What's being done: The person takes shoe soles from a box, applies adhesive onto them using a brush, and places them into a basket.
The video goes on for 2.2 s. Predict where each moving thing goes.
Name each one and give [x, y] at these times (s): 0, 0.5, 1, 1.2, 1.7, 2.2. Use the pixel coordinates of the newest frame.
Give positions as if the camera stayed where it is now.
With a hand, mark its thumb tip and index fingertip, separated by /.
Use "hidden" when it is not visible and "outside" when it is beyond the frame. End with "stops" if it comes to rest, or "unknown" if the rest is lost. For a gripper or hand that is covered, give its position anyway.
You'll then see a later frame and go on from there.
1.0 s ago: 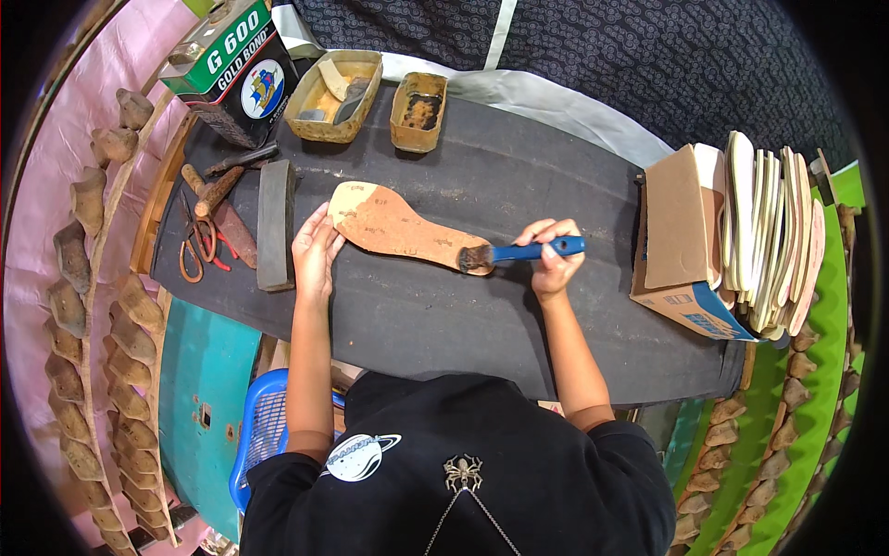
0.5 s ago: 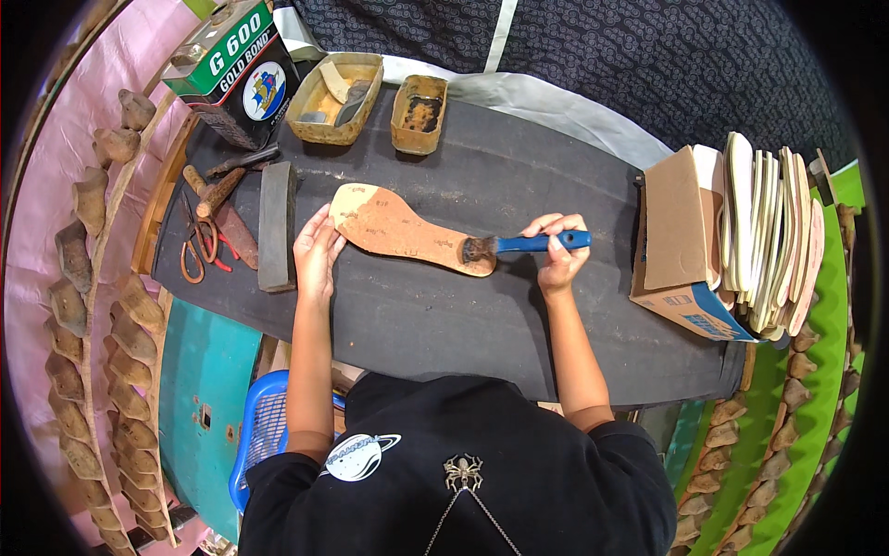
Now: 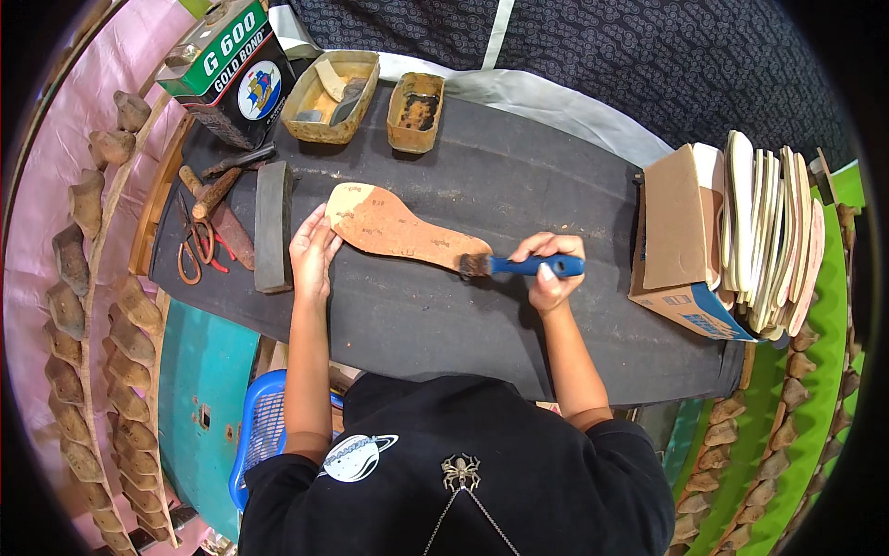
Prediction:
tan shoe sole: [403, 232] [404, 233] [405, 233] [405, 231] [400, 231] [375, 244]
blue-handled glue brush: [521, 265] [497, 289] [504, 292] [515, 290] [524, 162] [429, 108]
left hand: [325, 219]/[326, 207] [325, 219]/[326, 206] [327, 219]/[327, 207] [326, 218]/[327, 206] [324, 218]/[323, 203] [290, 242]/[287, 225]
right hand: [540, 264]/[544, 251] [507, 299]/[512, 286] [516, 301]/[525, 292] [525, 297]/[533, 286] [562, 165]/[564, 154] [425, 112]/[436, 100]

